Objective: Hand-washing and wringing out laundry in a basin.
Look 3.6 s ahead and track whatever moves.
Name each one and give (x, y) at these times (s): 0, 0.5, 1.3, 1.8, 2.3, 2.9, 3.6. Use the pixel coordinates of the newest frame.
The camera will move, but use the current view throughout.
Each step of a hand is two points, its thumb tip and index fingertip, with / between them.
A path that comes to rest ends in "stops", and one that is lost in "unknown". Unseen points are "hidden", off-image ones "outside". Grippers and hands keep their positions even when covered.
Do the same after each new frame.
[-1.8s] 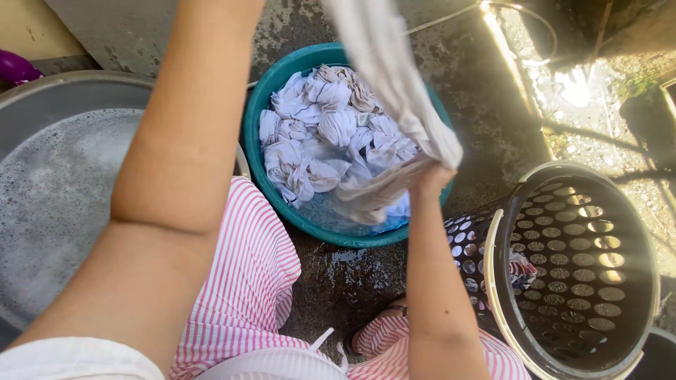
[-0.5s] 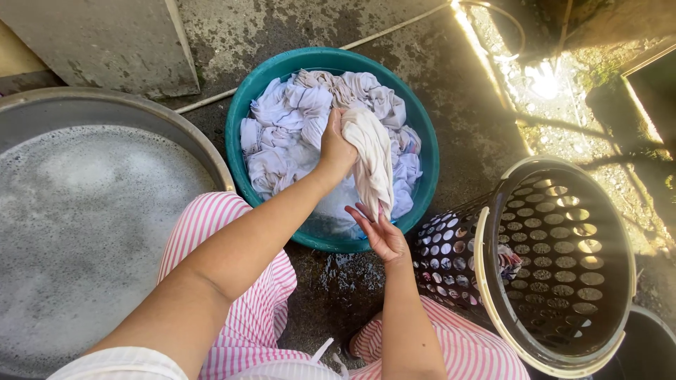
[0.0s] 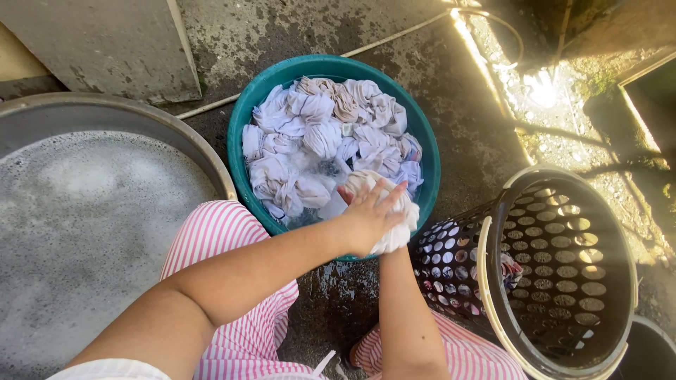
cream-white garment: (387, 211) (398, 198) (375, 196) (372, 186) (380, 184) hidden hidden
left hand: (375, 240)/(414, 207) (409, 194)/(412, 186) (396, 153)/(400, 165) (383, 178)/(380, 169) (407, 158)/(398, 159) (430, 181)/(430, 170) (320, 230)/(327, 222)
right hand: (397, 178)/(356, 175) (394, 176)/(374, 167) (369, 206)/(366, 198) (317, 226)/(312, 216) (371, 233)/(371, 227) (513, 190)/(563, 175) (379, 231)/(383, 216)

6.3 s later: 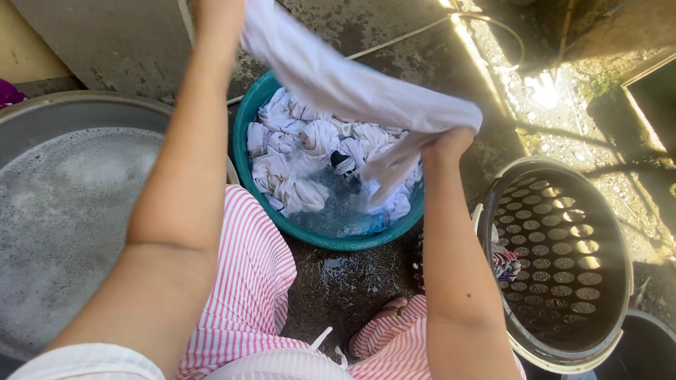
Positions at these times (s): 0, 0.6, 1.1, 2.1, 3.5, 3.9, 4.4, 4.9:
pale lilac-white garment: (370, 97) (400, 124) (360, 147) (385, 159) (389, 195) (378, 202) (382, 200) (546, 196)
left hand: (259, 14)/(253, 15) (368, 153)/(364, 142) (353, 121)/(366, 119) (375, 131)/(388, 131) (408, 178)/(404, 185) (395, 193)/(384, 187) (404, 187)/(397, 187) (563, 163)/(550, 141)
right hand: (461, 114)/(451, 99) (444, 103)/(432, 91) (382, 191)/(346, 194) (398, 154)/(379, 141) (358, 226)/(342, 212) (342, 230)/(337, 224) (356, 231)/(349, 224) (508, 245)/(536, 190)

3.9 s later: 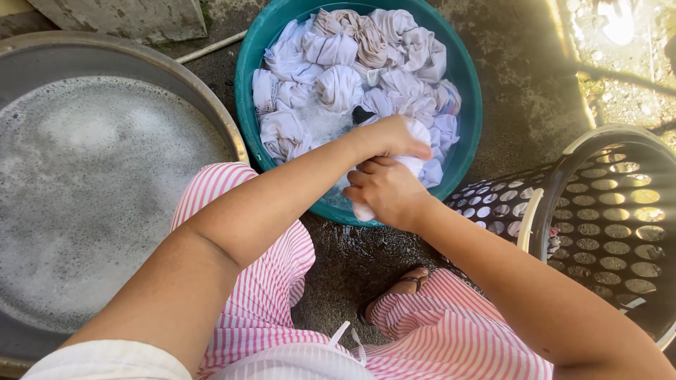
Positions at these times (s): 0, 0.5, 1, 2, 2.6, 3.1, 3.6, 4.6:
pale lilac-white garment: (404, 164) (413, 162) (651, 181) (557, 221) stops
lavender garment: (439, 148) (439, 148) (425, 152) (411, 155) (522, 95) (428, 62) (434, 101) (411, 161)
left hand: (426, 156)/(413, 145) (440, 151)/(429, 149) (658, 128)/(644, 95) (380, 173)/(373, 162) outside outside (380, 92)/(397, 86) (372, 221)/(457, 174)
right hand: (363, 204)/(357, 197) (379, 205)/(370, 196) (567, 236)/(627, 173) (376, 193)/(383, 194) (377, 135)/(449, 129) (509, 80)/(491, 69) (465, 92)/(440, 78) (438, 173)/(441, 140)

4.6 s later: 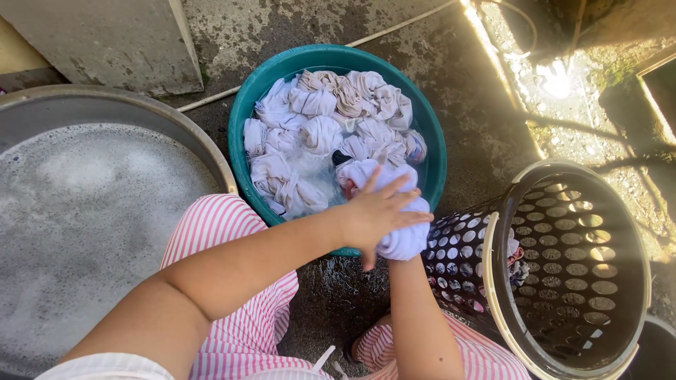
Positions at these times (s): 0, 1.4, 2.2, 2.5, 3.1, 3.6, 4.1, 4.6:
lavender garment: (393, 209) (389, 224) (389, 227) (567, 233) (518, 278) stops
white garment: (283, 185) (283, 185) (283, 185) (283, 185) (283, 185) (346, 208) (362, 217) (404, 207)
left hand: (358, 262)/(430, 218) (409, 188)/(415, 198) (413, 202)/(411, 208) (561, 181)/(544, 186) (323, 195)/(325, 189) (373, 206)/(377, 187) (337, 232)/(333, 223) (440, 182)/(452, 179)
right hand: (418, 220)/(418, 191) (372, 250)/(370, 227) (376, 263)/(377, 241) (565, 231)/(581, 228) (375, 213)/(377, 199) (351, 232)/(369, 208) (357, 239)/(364, 218) (358, 228)/(409, 205)

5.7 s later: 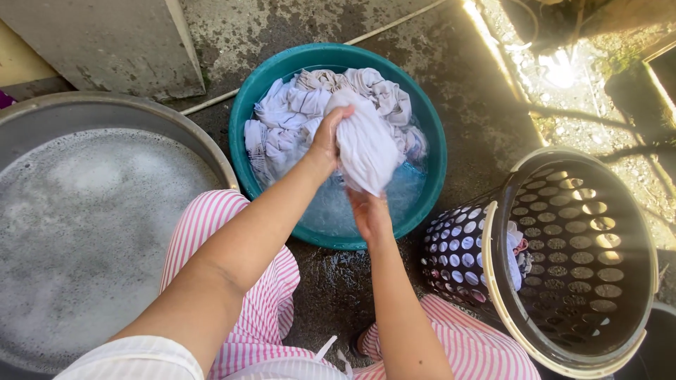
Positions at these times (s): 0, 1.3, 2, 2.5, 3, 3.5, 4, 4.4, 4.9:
white garment: (364, 142) (390, 183) (363, 238) (559, 181) (507, 239) stops
white garment with dark stripes: (347, 156) (347, 156) (347, 156) (347, 156) (347, 156) (344, 170) (359, 202) (399, 181) (401, 142)
left hand: (348, 109)/(364, 108) (398, 135)/(414, 151) (382, 238)/(375, 229) (556, 166)/(560, 141) (375, 175)/(374, 174) (336, 196)/(338, 192) (380, 174)/(374, 175) (492, 89)/(475, 89) (359, 146)/(343, 151)
right hand: (372, 180)/(365, 173) (384, 192)/(391, 165) (344, 267)/(333, 254) (518, 210)/(523, 202) (383, 222)/(385, 214) (348, 231)/(354, 239) (359, 222)/(388, 191) (361, 174)/(399, 159) (439, 130)/(423, 114)

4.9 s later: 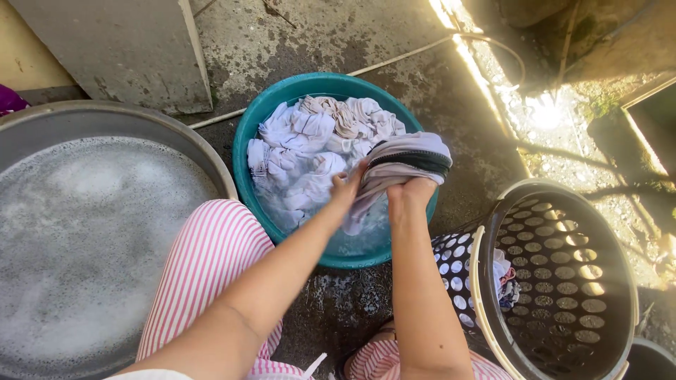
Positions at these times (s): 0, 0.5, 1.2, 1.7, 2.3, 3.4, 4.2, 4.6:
white garment with dark stripes: (401, 164) (382, 159) (393, 210) (385, 167) (380, 215) (443, 208) (502, 259) (502, 259)
white balled-up garment: (316, 179) (316, 179) (316, 179) (316, 179) (316, 179) (316, 179) (326, 185) (325, 219)
left hand: (361, 166)/(345, 171) (347, 121)/(369, 124) (405, 226)/(418, 210) (367, 132)/(385, 141) (399, 182)/(397, 194) (449, 175)/(458, 186) (321, 211)/(318, 187) (321, 245)/(327, 232)
right hand: (438, 156)/(424, 140) (412, 171)/(405, 157) (385, 185)/(363, 178) (402, 167)/(413, 156) (372, 226)/(379, 197) (449, 216)/(462, 211) (341, 256)/(344, 257) (340, 262)/(342, 266)

